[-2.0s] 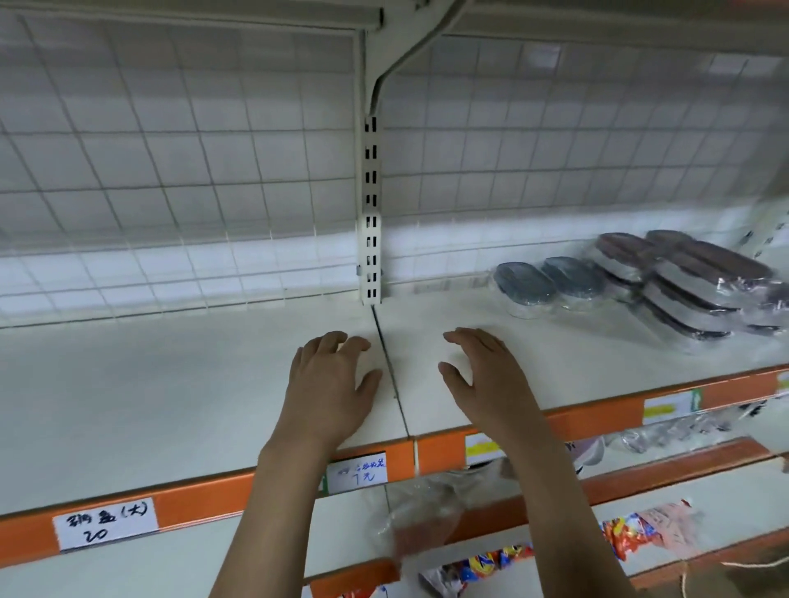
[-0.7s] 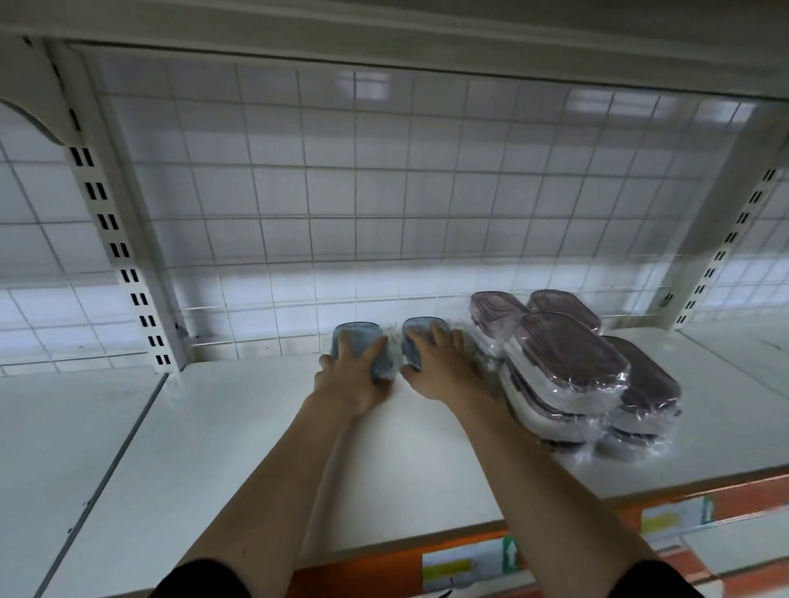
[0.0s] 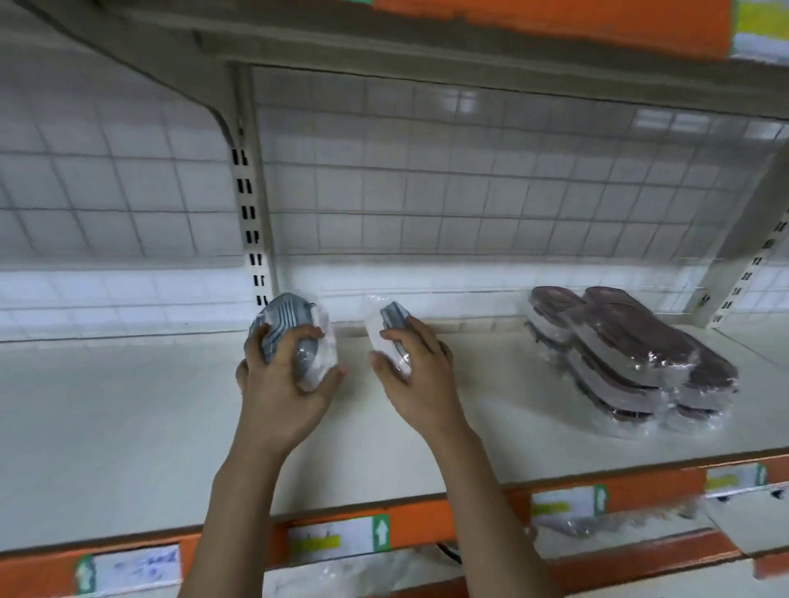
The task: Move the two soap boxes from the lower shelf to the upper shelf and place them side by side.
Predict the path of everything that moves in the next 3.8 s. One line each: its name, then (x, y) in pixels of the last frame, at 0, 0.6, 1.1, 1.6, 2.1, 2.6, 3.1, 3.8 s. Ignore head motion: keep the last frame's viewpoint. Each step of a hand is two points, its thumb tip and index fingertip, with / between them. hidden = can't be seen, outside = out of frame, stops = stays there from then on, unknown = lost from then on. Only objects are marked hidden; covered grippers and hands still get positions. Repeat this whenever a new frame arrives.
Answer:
blue-lidded soap box: (293, 338) outside outside outside hidden hidden hidden outside
blue-lidded soap box: (392, 335) outside outside outside outside outside outside outside
left hand: (355, 365)/(331, 335) outside outside outside unknown
right hand: (374, 352)/(379, 339) outside outside outside outside outside outside outside

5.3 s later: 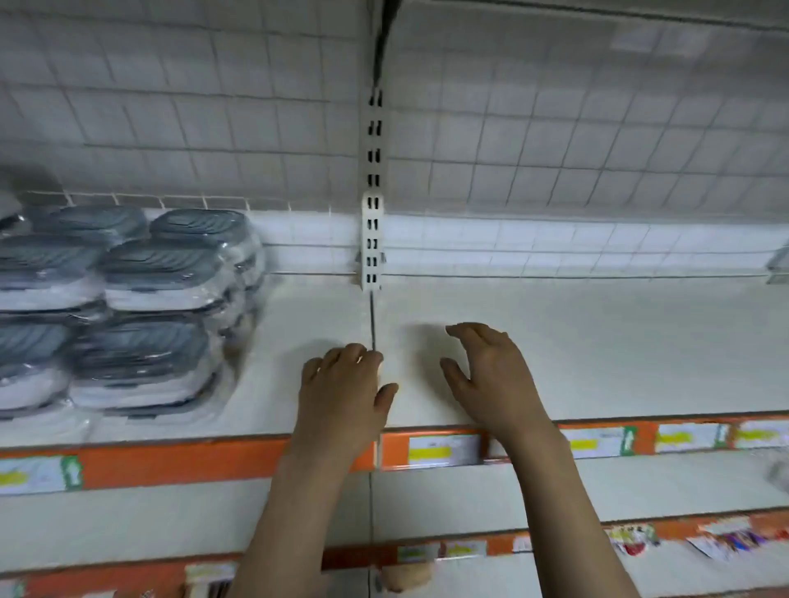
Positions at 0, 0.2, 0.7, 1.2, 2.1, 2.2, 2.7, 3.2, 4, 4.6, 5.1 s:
left hand: (395, 371)/(384, 343) (440, 386)/(427, 362) (490, 367)/(475, 344) (711, 384)/(680, 362) outside/(773, 352) outside outside outside outside outside outside
right hand: (446, 362)/(450, 336) (489, 377)/(488, 345) (536, 372)/(533, 344) (778, 397)/(751, 377) outside outside outside outside outside outside outside

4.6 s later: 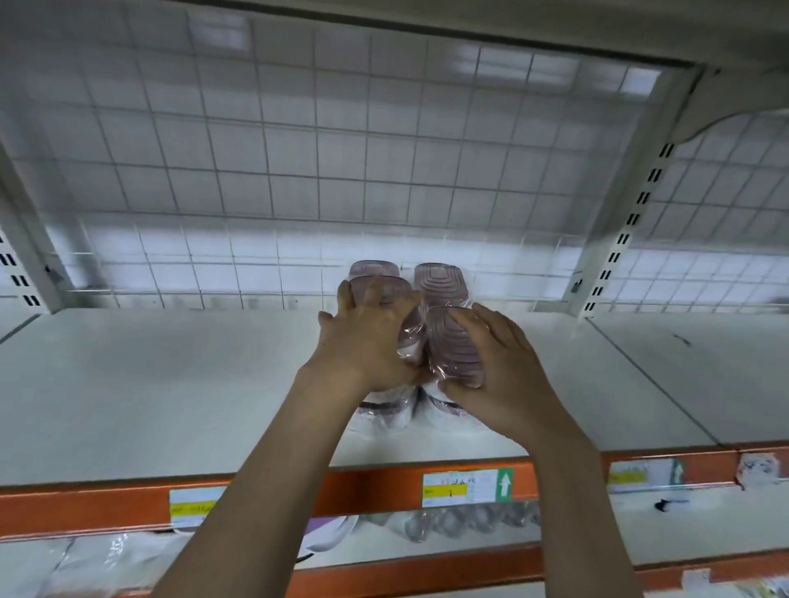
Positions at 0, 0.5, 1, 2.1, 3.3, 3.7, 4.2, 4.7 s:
purple-lidded soap box: (385, 314) (373, 309) (143, 287) outside outside outside outside outside
purple-lidded soap box: (454, 348) (458, 335) (270, 283) outside outside outside outside outside
left hand: (435, 374)/(422, 287) (397, 346)/(382, 265) (129, 338)/(106, 251) outside unknown
right hand: (438, 381)/(449, 305) (436, 377)/(445, 307) (223, 338)/(261, 246) outside outside outside outside outside

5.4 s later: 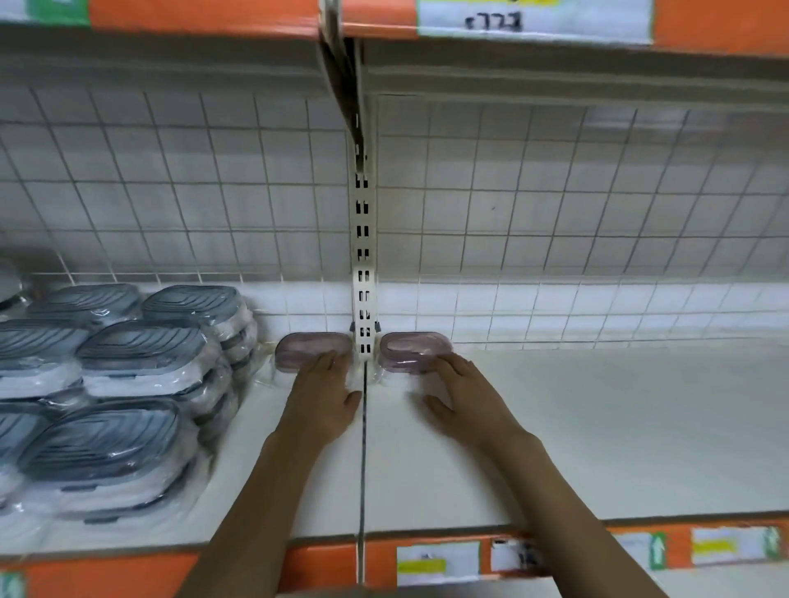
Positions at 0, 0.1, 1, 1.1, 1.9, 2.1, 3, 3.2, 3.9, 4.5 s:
left hand: (355, 390)/(349, 354) (367, 422)/(361, 381) (615, 549)/(590, 517) (683, 538)/(653, 507) outside outside outside outside outside outside
right hand: (427, 395)/(426, 365) (437, 412)/(437, 373) (679, 514)/(647, 468) (746, 506)/(697, 461) outside outside outside outside outside outside

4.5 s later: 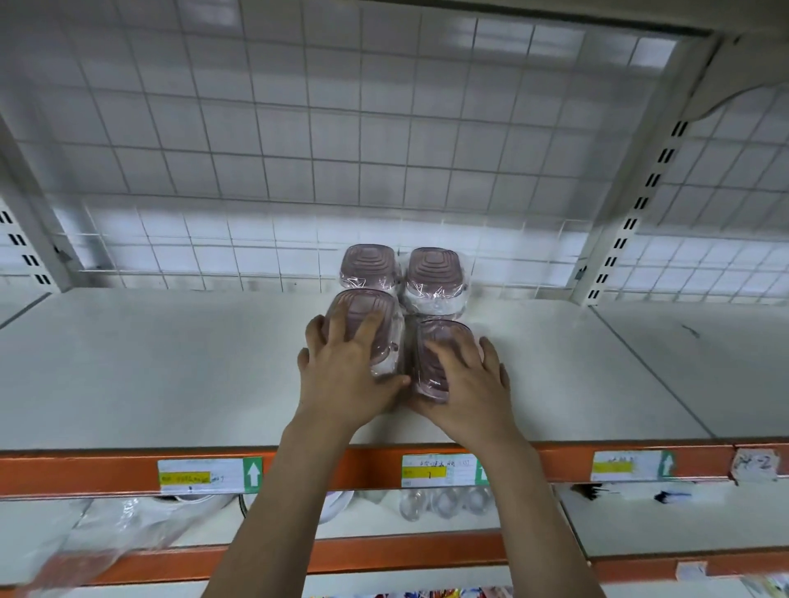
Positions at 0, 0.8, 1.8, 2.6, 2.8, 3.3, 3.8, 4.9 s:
purple-lidded soap box: (366, 328) (249, 292) outside outside outside outside outside outside
purple-lidded soap box: (443, 358) (332, 285) outside outside outside outside outside outside
left hand: (409, 373)/(378, 303) (304, 345)/(270, 289) outside outside outside outside outside outside
right hand: (401, 396)/(422, 336) (335, 315)/(346, 280) outside outside outside outside outside outside

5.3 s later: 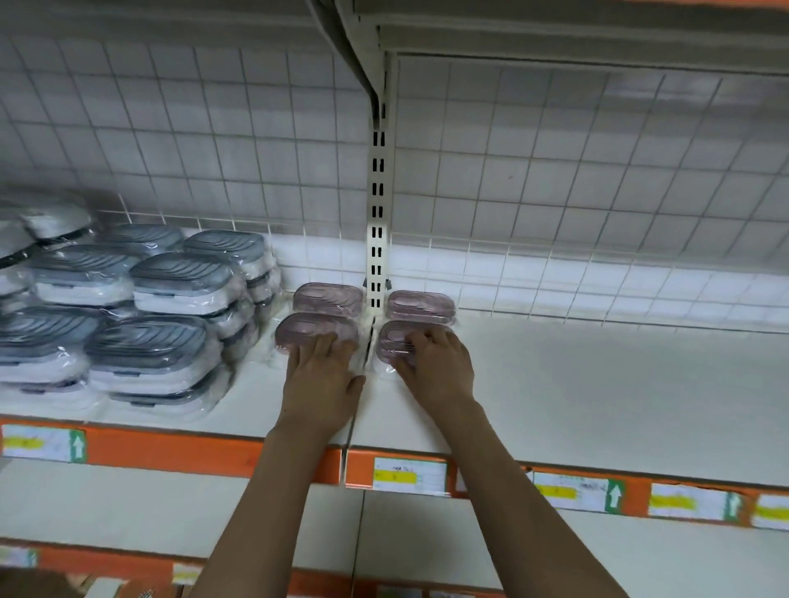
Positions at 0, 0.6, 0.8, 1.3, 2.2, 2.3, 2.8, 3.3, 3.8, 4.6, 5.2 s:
purple-lidded soap box: (316, 335) (327, 350) (327, 350) hidden hidden hidden hidden hidden hidden hidden hidden
left hand: (353, 382)/(348, 352) (485, 477)/(469, 444) (569, 503)/(551, 466) outside outside outside outside outside outside outside outside
right hand: (396, 353)/(409, 337) (539, 466)/(536, 422) (632, 488)/(627, 443) outside outside outside outside outside outside outside outside

